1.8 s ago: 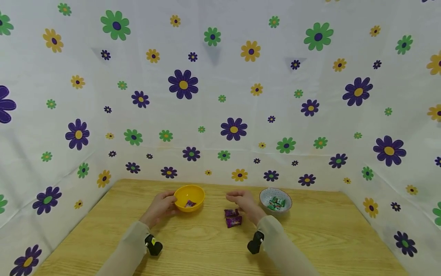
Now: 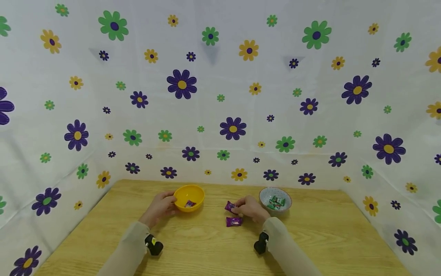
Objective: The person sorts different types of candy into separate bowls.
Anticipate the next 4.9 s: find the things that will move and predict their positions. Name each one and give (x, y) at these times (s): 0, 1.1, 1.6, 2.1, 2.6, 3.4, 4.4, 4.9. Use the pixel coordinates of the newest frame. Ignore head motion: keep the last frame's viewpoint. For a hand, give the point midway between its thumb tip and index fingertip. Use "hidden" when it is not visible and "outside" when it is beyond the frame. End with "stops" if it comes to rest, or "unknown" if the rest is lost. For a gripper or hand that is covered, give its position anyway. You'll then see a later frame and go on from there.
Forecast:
purple wrapped candy: (232, 207) (215, 199) (207, 198) (201, 195) (199, 194) (193, 201) stops
right hand: (225, 204) (210, 195) (202, 195) (197, 192) (193, 192) (195, 188) (208, 193) (219, 201)

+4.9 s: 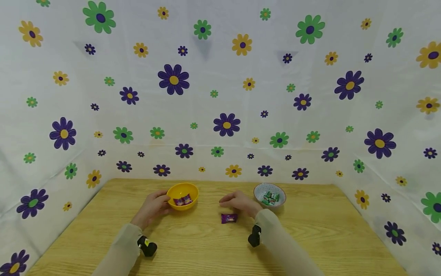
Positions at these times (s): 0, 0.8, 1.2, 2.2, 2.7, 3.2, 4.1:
purple wrapped candy: (229, 218) (229, 218) (229, 217) (228, 216) (226, 212) (220, 209) (200, 199)
right hand: (214, 198) (221, 210) (221, 210) (221, 211) (219, 207) (214, 203) (195, 195)

